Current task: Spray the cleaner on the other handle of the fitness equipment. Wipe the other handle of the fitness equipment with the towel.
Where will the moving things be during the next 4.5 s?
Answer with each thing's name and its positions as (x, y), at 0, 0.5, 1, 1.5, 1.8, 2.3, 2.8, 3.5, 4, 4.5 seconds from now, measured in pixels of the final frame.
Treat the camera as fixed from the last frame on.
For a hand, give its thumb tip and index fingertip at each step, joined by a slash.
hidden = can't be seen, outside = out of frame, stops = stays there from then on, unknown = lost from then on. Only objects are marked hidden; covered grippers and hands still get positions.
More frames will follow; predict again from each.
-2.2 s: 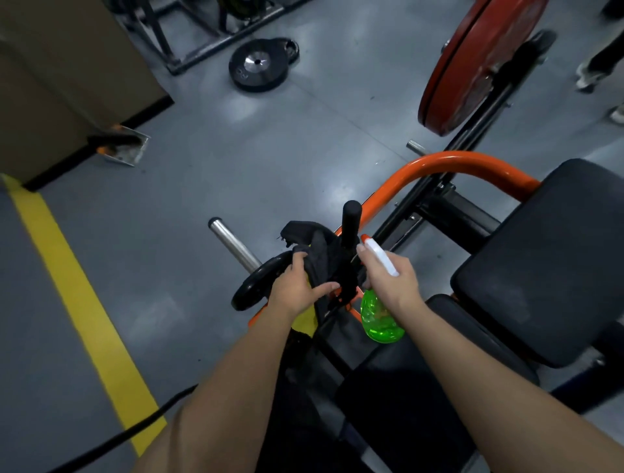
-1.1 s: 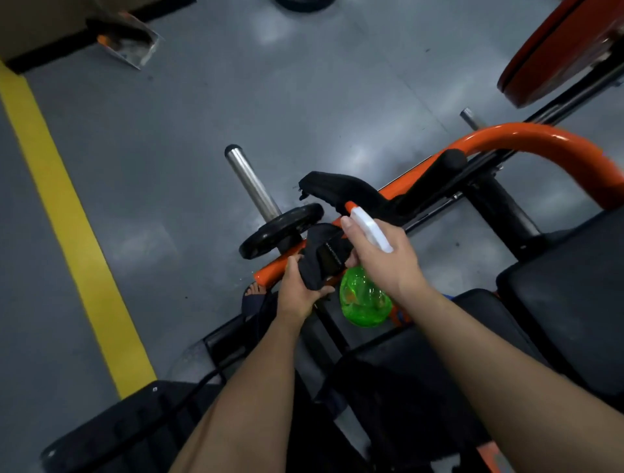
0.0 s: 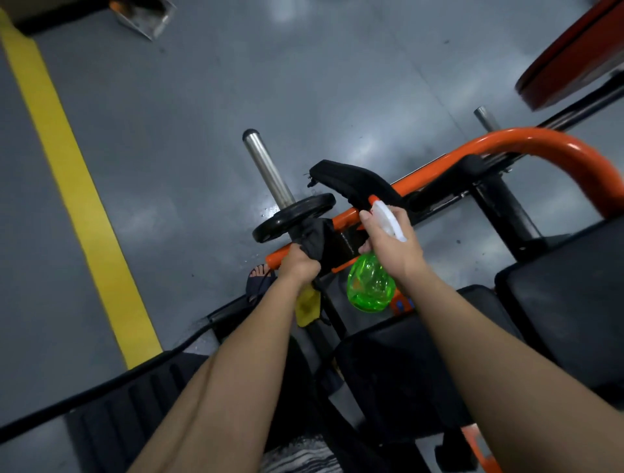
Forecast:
green spray bottle: (372, 277) (333, 290) (289, 271) (284, 263) (275, 264) (213, 219) (187, 168) (349, 154) (389, 217) (384, 221)
yellow and dark gray towel: (311, 256) (221, 221) (168, 149) (148, 105) (117, 101) (161, 71) (184, 59) (306, 91) (335, 153) (308, 140)
left hand: (317, 265)/(312, 251) (221, 215)/(210, 202) (164, 146)/(150, 134) (140, 99)/(126, 81) (104, 84)/(83, 68) (150, 61)/(143, 49) (179, 61)/(185, 46) (310, 81)/(319, 64) (337, 145)/(350, 132) (316, 126)/(329, 112)
right hand: (362, 212)/(373, 213) (307, 216)/(310, 230) (299, 205)/(301, 221) (297, 206)/(310, 216) (286, 210)/(294, 218) (241, 176)/(249, 188) (202, 117)/(209, 129) (393, 117)/(418, 100) (424, 192)/(452, 218) (367, 167)/(415, 235)

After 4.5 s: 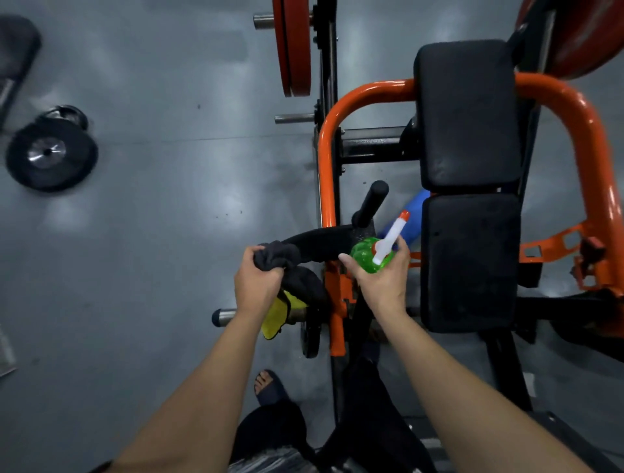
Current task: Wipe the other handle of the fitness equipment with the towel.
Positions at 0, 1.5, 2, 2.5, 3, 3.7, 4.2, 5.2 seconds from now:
yellow and dark gray towel: (285, 281) (265, 319) (273, 319) (257, 307) (268, 302) (274, 302) (278, 302) (244, 319)
left hand: (277, 269)/(271, 254) (267, 321)/(257, 314) (279, 322)/(278, 313) (268, 306)/(261, 314) (276, 285)/(261, 298) unknown
right hand: (341, 252)/(394, 238) (300, 296)/(309, 275) stops

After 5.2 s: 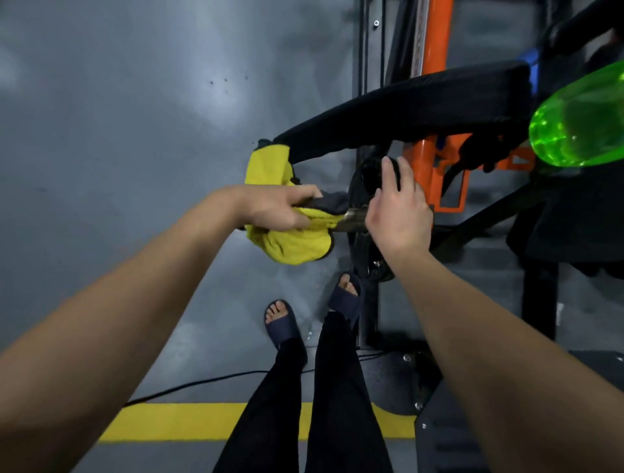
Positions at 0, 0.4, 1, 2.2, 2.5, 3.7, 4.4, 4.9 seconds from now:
yellow and dark gray towel: (291, 222) (298, 214) (271, 214) (333, 185) (320, 217) (235, 198) (328, 230) (410, 202)
left hand: (307, 223)/(318, 209) (308, 260)/(295, 234) (263, 176)/(245, 188) (365, 205)/(348, 200) (329, 201)/(325, 212) (203, 200)/(229, 206) (303, 223)/(318, 217) (400, 181)/(404, 201)
right hand: (380, 198)/(390, 161) (381, 197)/(389, 160) (378, 195)/(388, 160) (380, 196)/(388, 160) (381, 194)/(388, 159) (381, 194)/(390, 157) (373, 187)/(386, 159) (453, 194)/(426, 211)

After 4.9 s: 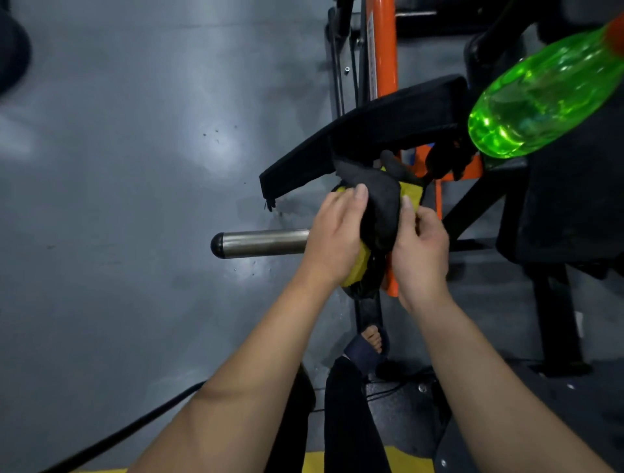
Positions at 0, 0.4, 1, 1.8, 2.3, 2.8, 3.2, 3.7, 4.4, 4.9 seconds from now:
yellow and dark gray towel: (375, 210) (385, 219) (339, 217) (344, 219) (348, 229) (378, 225) (332, 220) (335, 221) (365, 220) (351, 229)
left hand: (360, 189)/(370, 210) (360, 209)/(347, 217) (325, 192)/(312, 196) (288, 218)/(262, 240) (287, 218)/(261, 240) (285, 217)/(262, 239) (286, 217)/(262, 239) (287, 217)/(263, 238) (286, 191)/(297, 186) (376, 176)/(381, 183)
right hand: (413, 196)/(394, 217) (442, 222)/(441, 223) (347, 211)/(387, 196) (347, 221)/(380, 204) (380, 243)/(367, 209) (329, 241)/(335, 232) (314, 176)/(313, 177) (335, 193)/(341, 184) (323, 216)/(327, 209) (372, 257)/(374, 223)

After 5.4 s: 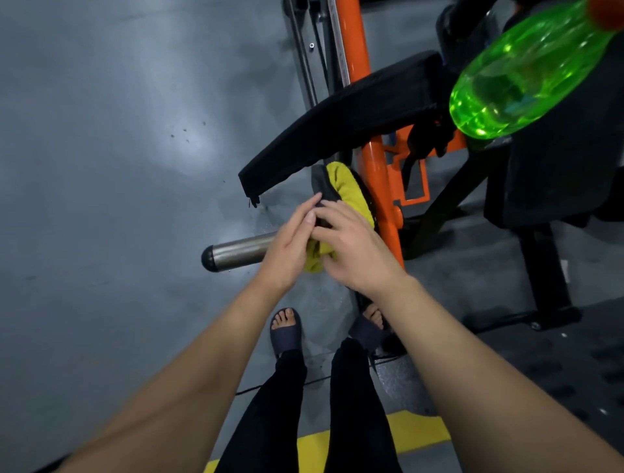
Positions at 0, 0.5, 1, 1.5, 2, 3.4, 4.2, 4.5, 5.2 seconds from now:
yellow and dark gray towel: (341, 203) (322, 209) (333, 203) (327, 200) (331, 195) (328, 189) (322, 189) (319, 188) (327, 193)
small black weight plate: (363, 215) (344, 226) (353, 230) (343, 227) (342, 215) (344, 214) (347, 221) (356, 227) (357, 227)
left hand: (315, 214)/(324, 197) (326, 187)/(325, 196) (333, 193)/(334, 198) (327, 186)/(326, 173) (321, 185)/(321, 173) (327, 189)/(325, 168) (331, 186)/(326, 168) (328, 184)/(324, 168) (324, 180)/(324, 164)
right hand: (330, 249)/(311, 233) (366, 227)/(370, 206) (344, 148)/(341, 174) (349, 174)/(343, 162) (355, 215)/(357, 187) (357, 207)/(358, 181) (369, 191)/(361, 183) (350, 153)/(343, 159) (345, 152)/(336, 158)

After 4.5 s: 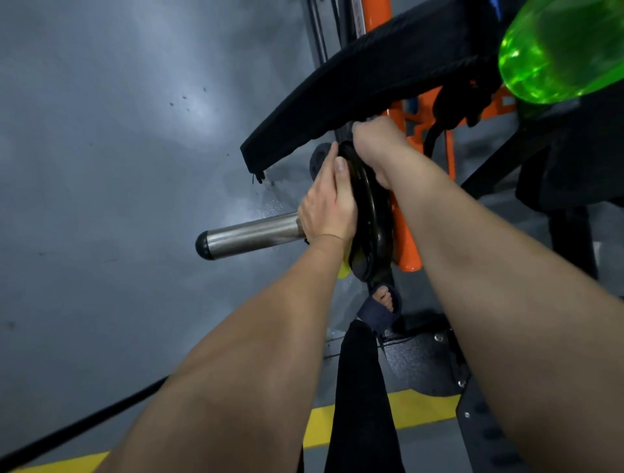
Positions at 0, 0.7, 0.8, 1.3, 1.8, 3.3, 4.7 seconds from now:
yellow and dark gray towel: (327, 166) (336, 171) (337, 169) (323, 166) (323, 167) (401, 206) (371, 209)
small black weight plate: (369, 213) (369, 213) (366, 211) (369, 212) (367, 214) (371, 223) (358, 186)
left hand: (336, 161)/(333, 141) (332, 156)/(332, 137) (334, 158)/(333, 138) (331, 158)/(331, 143) (335, 160)/(330, 142) (354, 189)/(356, 167) (376, 111)/(375, 164)
right hand: (364, 123)/(356, 130) (358, 121)/(347, 129) (361, 148)/(354, 140) (350, 128)/(344, 136) (351, 147)/(351, 139) (355, 179)/(411, 189) (371, 196)/(394, 206)

